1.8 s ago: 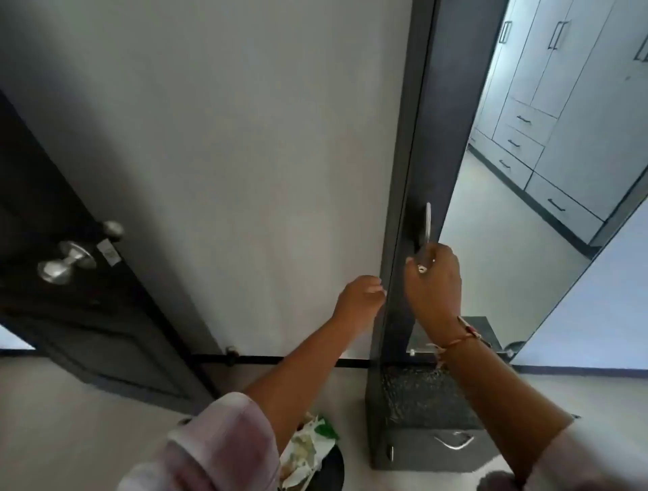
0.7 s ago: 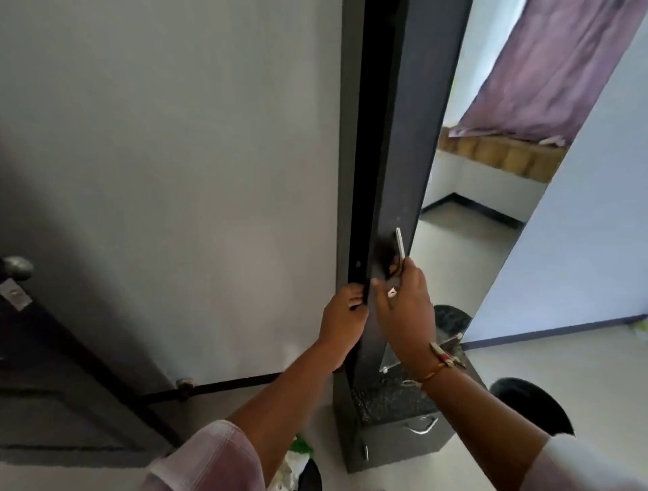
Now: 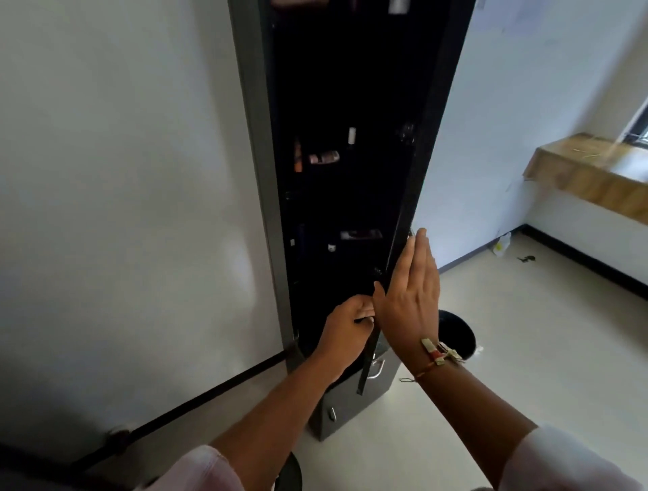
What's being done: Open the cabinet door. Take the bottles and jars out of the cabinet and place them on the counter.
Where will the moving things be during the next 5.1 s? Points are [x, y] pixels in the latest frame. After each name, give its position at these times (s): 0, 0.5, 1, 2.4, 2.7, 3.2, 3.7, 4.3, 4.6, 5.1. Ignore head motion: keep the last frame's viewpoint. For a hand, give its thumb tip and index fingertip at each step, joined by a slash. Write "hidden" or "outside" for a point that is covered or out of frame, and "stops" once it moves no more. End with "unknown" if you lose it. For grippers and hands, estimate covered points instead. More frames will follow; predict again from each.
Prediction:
black mirrored cabinet door: [420, 162] [451, 154] [484, 149] [484, 146] [481, 165] stops
pink squeeze tube: [361, 235] [361, 235] [361, 235] [361, 235] [361, 235] [361, 235] [354, 234] [350, 237] [349, 239] [355, 265]
tiny bottle with black cap: [331, 246] [331, 246] [331, 246] [331, 246] [331, 246] [331, 246] [332, 242] [329, 243] [329, 247] [336, 282]
left hand: [373, 316]/[383, 307] [415, 317]/[408, 286] [494, 303]/[489, 254] [526, 282]/[526, 236] [449, 291]/[434, 250] [365, 253]/[349, 236] [343, 239]/[329, 232] [338, 241]/[327, 239] [338, 243]/[327, 242] [345, 279]/[342, 282]
right hand: [380, 279]/[415, 239] [441, 302]/[456, 255] [523, 302]/[547, 249] [534, 281]/[547, 242] [476, 285]/[480, 247] [384, 254]/[383, 237] [359, 238]/[358, 229] [356, 239]/[357, 232] [360, 235]/[358, 237] [356, 262]/[360, 267]

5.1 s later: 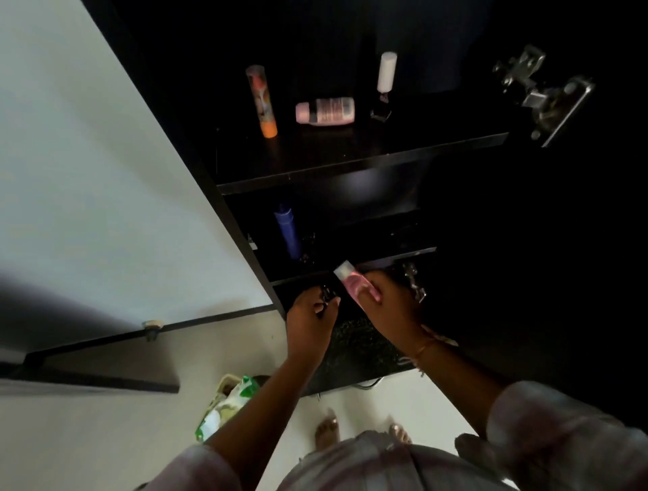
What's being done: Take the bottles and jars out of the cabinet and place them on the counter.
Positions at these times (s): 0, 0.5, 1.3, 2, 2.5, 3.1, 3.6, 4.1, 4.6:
pink squeeze tube: [358, 283] [354, 351] [328, 336] stops
tiny bottle with black cap: [326, 298] [300, 344] [300, 327] [300, 328] [300, 334] [298, 342] [298, 342] hidden hidden
blue bottle: [289, 232] [289, 232] [289, 232] [289, 232] [289, 232] [291, 221] [298, 249] [292, 344] [297, 339]
left hand: [338, 299]/[332, 303] [311, 346]/[306, 347] [306, 327]/[302, 322] [308, 333]/[298, 321] [308, 293]/[306, 288] [295, 229]/[281, 216] [308, 261]/[296, 247] [302, 357]/[299, 350] [301, 345]/[298, 337]
right hand: [358, 283]/[364, 290] [357, 350]/[354, 353] [331, 328]/[334, 329] [326, 321]/[335, 321] [327, 297]/[323, 296] [323, 250]/[313, 224] [320, 265]/[311, 255] [320, 338]/[318, 331] [317, 341]/[323, 334]

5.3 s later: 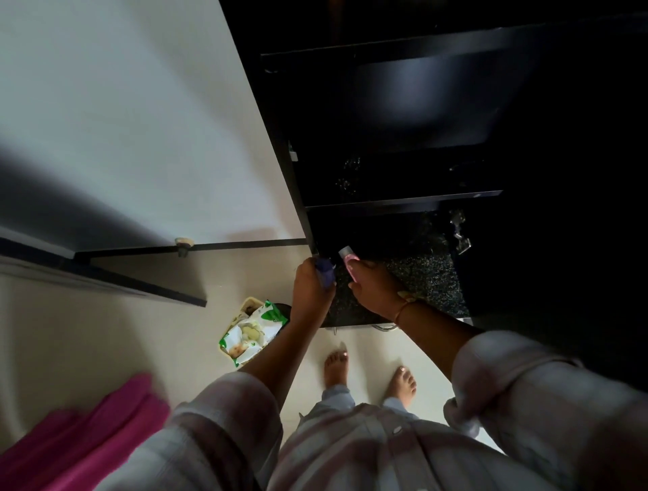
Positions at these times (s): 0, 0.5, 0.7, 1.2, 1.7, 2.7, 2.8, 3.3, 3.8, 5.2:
orange lip balm stick: outside outside outside outside outside [362, 87] [358, 164] [334, 311] [341, 310] [345, 284]
dark nail polish with white cap: outside outside outside outside outside [465, 74] [420, 149] [363, 281] [358, 285] [357, 283]
left hand: [333, 281]/[324, 264] [346, 267]/[329, 237] [359, 220]/[345, 188] [400, 8]/outside outside [392, 76]/[386, 59] [377, 166]/[374, 155] [341, 306]/[341, 310] [342, 304]/[341, 308] [348, 300]/[348, 302]
right hand: [350, 281]/[347, 259] [357, 258]/[362, 238] [374, 221]/[382, 200] outside outside [447, 81]/[468, 60] [408, 160]/[420, 145] [357, 293]/[361, 286] [353, 288]/[357, 285] [354, 286]/[358, 280]

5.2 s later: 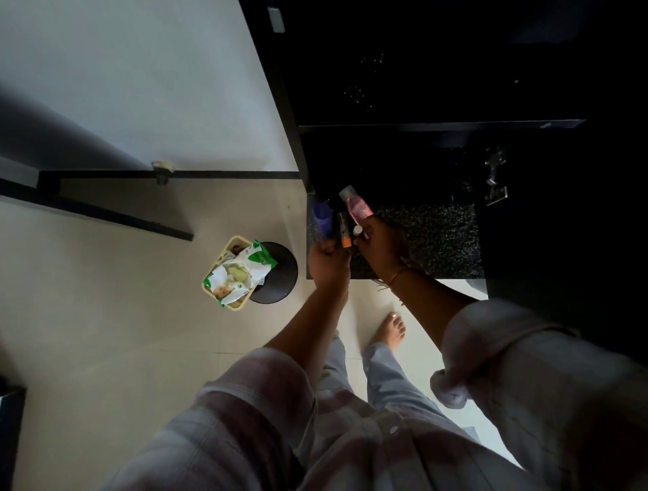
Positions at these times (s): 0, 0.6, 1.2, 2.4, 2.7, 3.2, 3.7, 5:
small pink labelled bottle: hidden hidden hidden hidden outside [330, 273] [322, 258] hidden
left hand: [346, 251]/[346, 254] [369, 238]/[362, 223] outside unknown
right hand: [354, 235]/[360, 228] [382, 220]/[396, 207] unknown

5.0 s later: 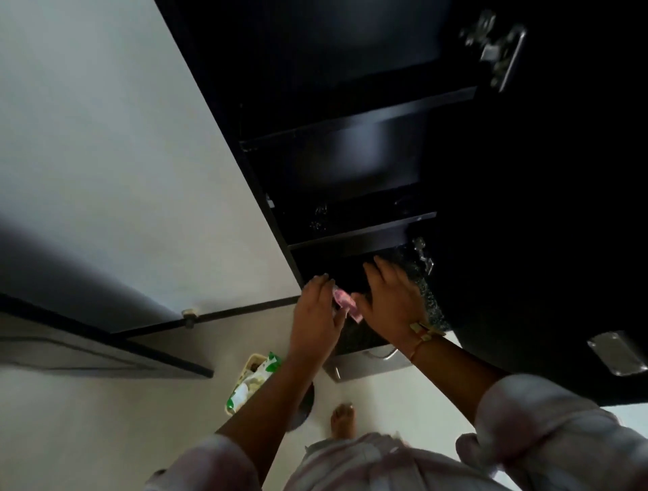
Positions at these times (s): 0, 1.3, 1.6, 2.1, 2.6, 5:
red and black bottle: outside outside outside outside outside [372, 300]
left hand: [346, 311]/[331, 283] outside outside outside outside unknown
right hand: [354, 293]/[367, 267] outside outside outside outside [369, 307]/[372, 297]

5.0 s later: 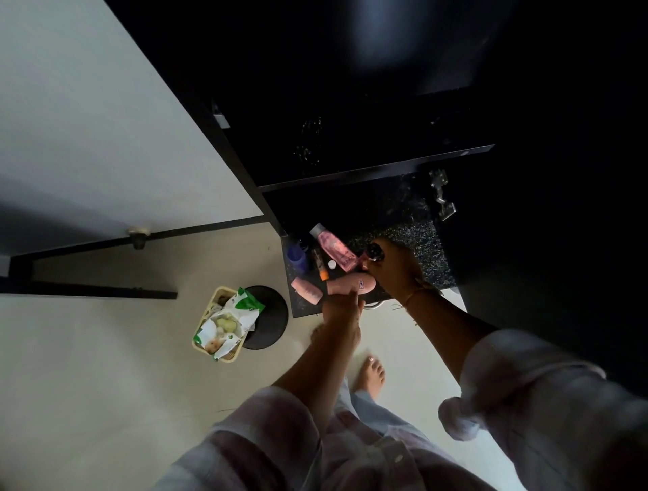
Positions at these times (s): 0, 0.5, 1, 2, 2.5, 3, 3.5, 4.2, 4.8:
red and black bottle: [372, 254] [362, 256] [363, 259] [356, 265] stops
white spray bottle: hidden hidden hidden hidden hidden hidden hidden [430, 139] [380, 223]
right hand: [366, 262]/[370, 248] [356, 266]/[357, 251] [364, 276]/[367, 249] [537, 108]/outside unknown

